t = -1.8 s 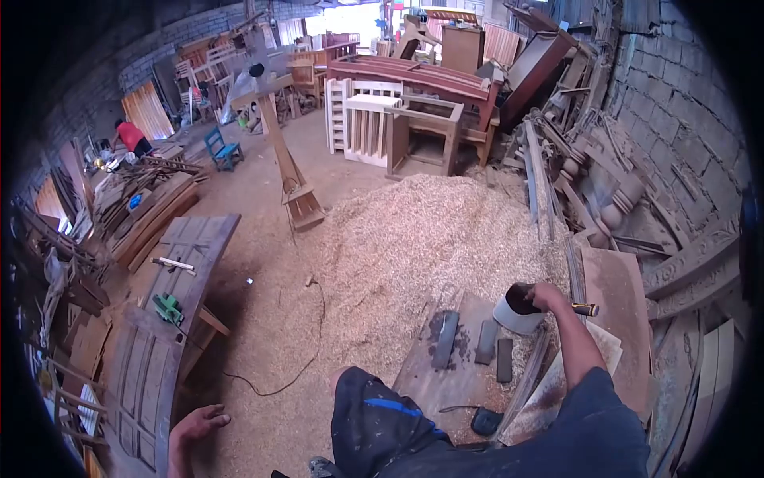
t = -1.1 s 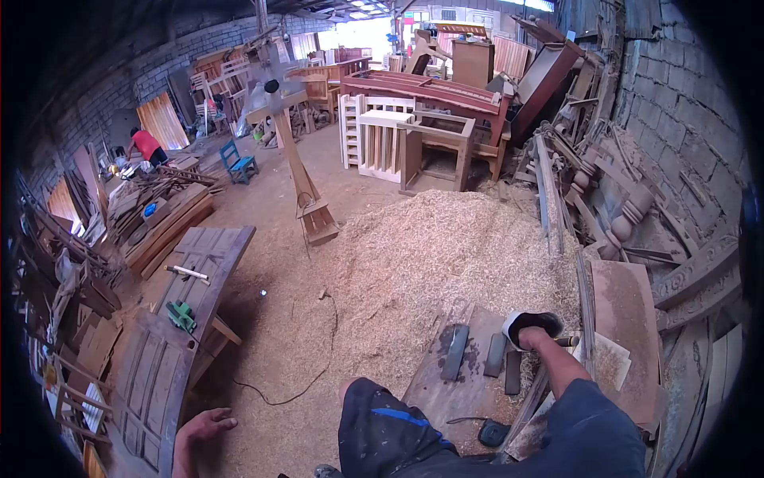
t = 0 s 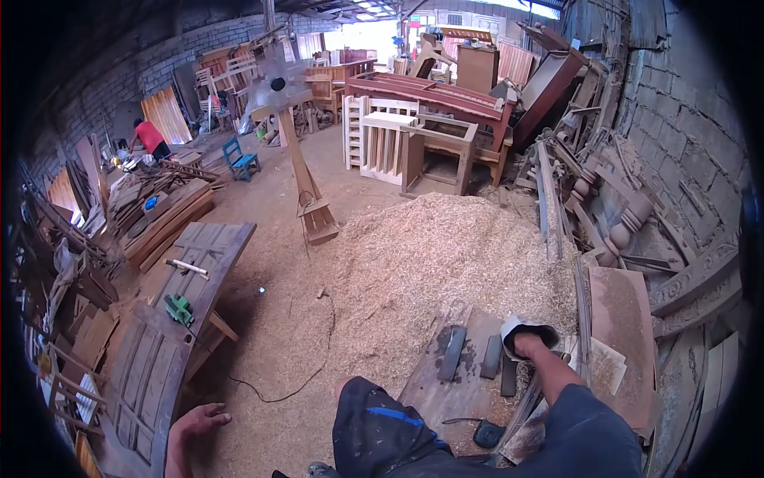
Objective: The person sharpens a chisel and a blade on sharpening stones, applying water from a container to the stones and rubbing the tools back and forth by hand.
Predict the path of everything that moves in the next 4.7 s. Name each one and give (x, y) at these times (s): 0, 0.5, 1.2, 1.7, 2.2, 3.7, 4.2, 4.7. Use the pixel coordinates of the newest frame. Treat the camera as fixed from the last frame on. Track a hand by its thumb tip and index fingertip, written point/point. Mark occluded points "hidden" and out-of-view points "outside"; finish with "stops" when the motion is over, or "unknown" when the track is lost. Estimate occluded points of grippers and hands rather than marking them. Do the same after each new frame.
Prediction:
chisel with yellow and black handle: (559, 355) (523, 363) (461, 372) (447, 375) (448, 377) (462, 381) (520, 351) (566, 320)
right hand: (518, 346)/(517, 344) (532, 317)/(526, 310) (459, 338)/(461, 326) (446, 346)/(451, 335) (445, 346)/(450, 335) (457, 344)/(462, 331) (551, 303)/(546, 292) (531, 330)/(530, 329)

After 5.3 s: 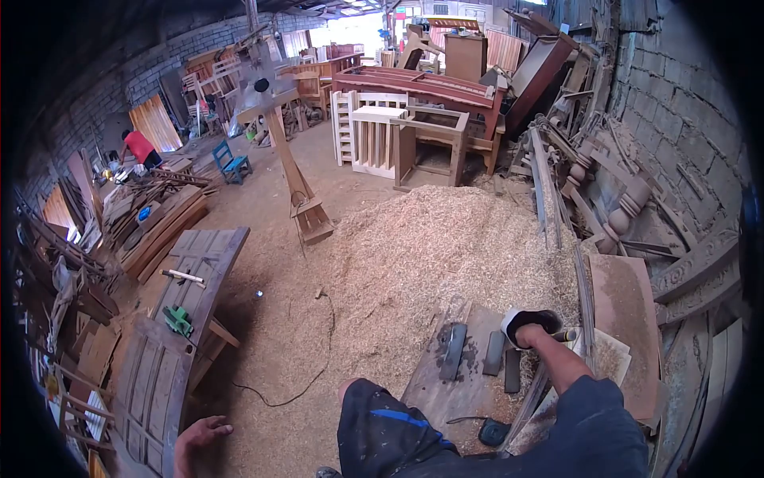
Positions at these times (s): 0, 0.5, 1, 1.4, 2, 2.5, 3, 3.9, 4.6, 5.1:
chisel with yellow and black handle: (563, 336) (566, 344) (565, 347) (567, 345) (546, 349) (522, 353) (457, 374) (456, 378) stops
right hand: (523, 342)/(522, 341) (526, 342)/(526, 341) (521, 336)/(522, 334) (519, 334)/(521, 331) (536, 311)/(535, 307) (515, 314)/(515, 302) (450, 346)/(452, 336) (450, 349)/(451, 337) stops

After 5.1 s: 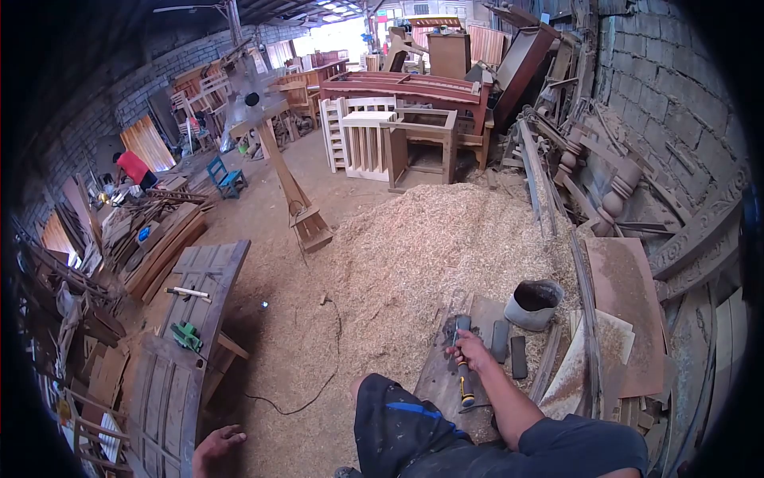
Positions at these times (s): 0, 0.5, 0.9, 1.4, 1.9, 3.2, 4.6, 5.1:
chisel with yellow and black handle: (462, 369) (463, 369) (463, 369) (465, 369) (465, 369) (479, 373) (474, 390) (470, 362)
left hand: (246, 438)/(239, 428) (245, 441)/(238, 430) (245, 439)/(238, 429) (247, 436)/(240, 427) (248, 434)/(240, 424) (224, 392)/(220, 379) (249, 383)/(244, 367) (279, 402)/(273, 389)

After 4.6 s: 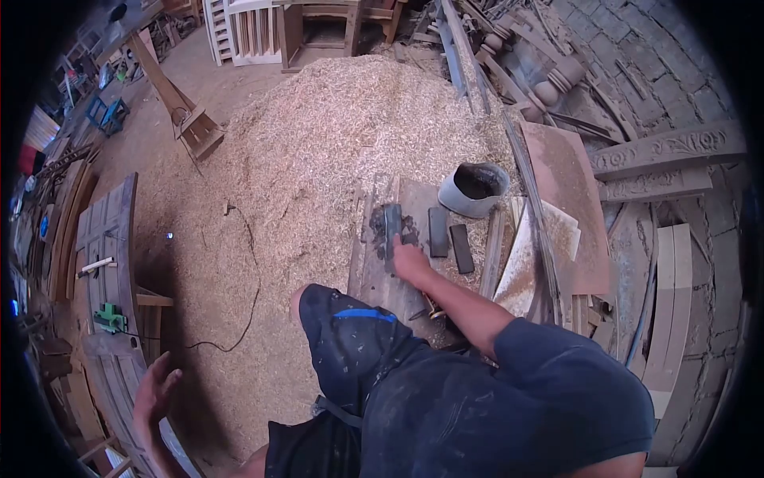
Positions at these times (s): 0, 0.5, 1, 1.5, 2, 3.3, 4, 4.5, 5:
chisel with yellow and black handle: (423, 294) (410, 261) (416, 282) (415, 267) (413, 268) (414, 260) (448, 237) (449, 258) (444, 240)
left hand: (181, 378)/(166, 355) (220, 382)/(207, 363) (222, 386)/(209, 367) (218, 384)/(207, 366) (223, 388)/(209, 369) (216, 386)/(205, 369) (216, 386)/(204, 368) unknown
right hand: (398, 246)/(401, 232) (395, 225)/(397, 218) (398, 235)/(399, 227) (397, 230)/(398, 216) (393, 228)/(394, 221) (395, 217)/(395, 209) (409, 221)/(398, 211) (408, 236)/(402, 225) (408, 218)/(401, 207)

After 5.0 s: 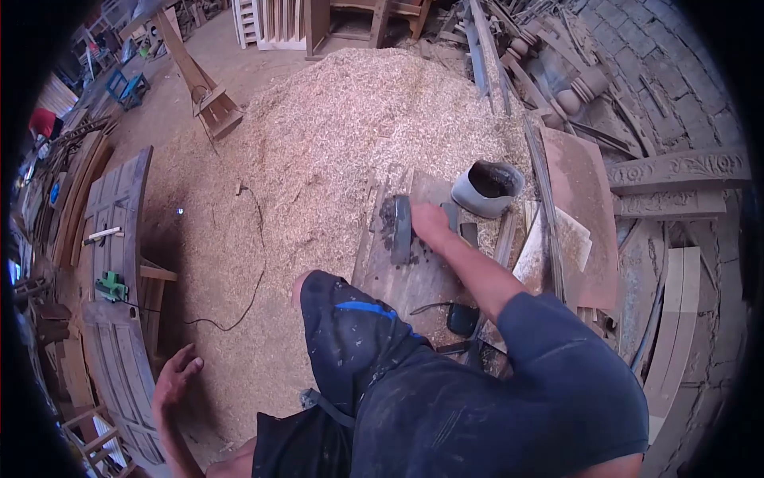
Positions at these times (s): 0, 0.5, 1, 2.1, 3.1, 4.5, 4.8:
chisel with yellow and black handle: (454, 237) (457, 248) (457, 235) hidden (428, 251) (417, 251) (418, 259)
right hand: (419, 211)/(413, 199) (416, 226)/(408, 214) (420, 217)/(407, 202) (414, 219)/(412, 210) (410, 216)/(409, 210) (405, 213)/(406, 209) (404, 219)/(404, 214)

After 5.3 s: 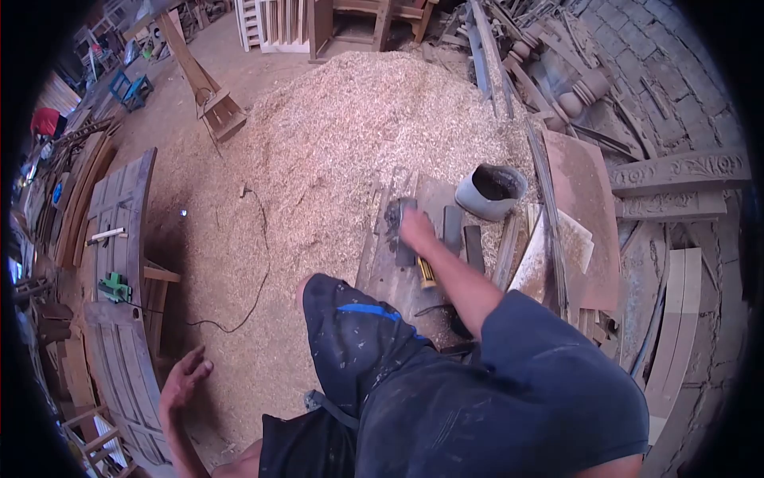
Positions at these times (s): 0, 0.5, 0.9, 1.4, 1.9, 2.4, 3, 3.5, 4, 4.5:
chisel with yellow and black handle: (421, 261) (428, 271) (425, 259) (425, 253) (427, 279) (425, 254) (432, 264) (430, 249) (432, 279) (430, 254)
right hand: (407, 219)/(408, 216) (409, 232)/(411, 228) (409, 218)/(409, 218) (414, 217)/(412, 218) (411, 231)/(412, 229) (405, 215)/(405, 215) (408, 231)/(408, 225) (410, 220)/(409, 215) (410, 233)/(412, 232) (413, 213)/(414, 211)

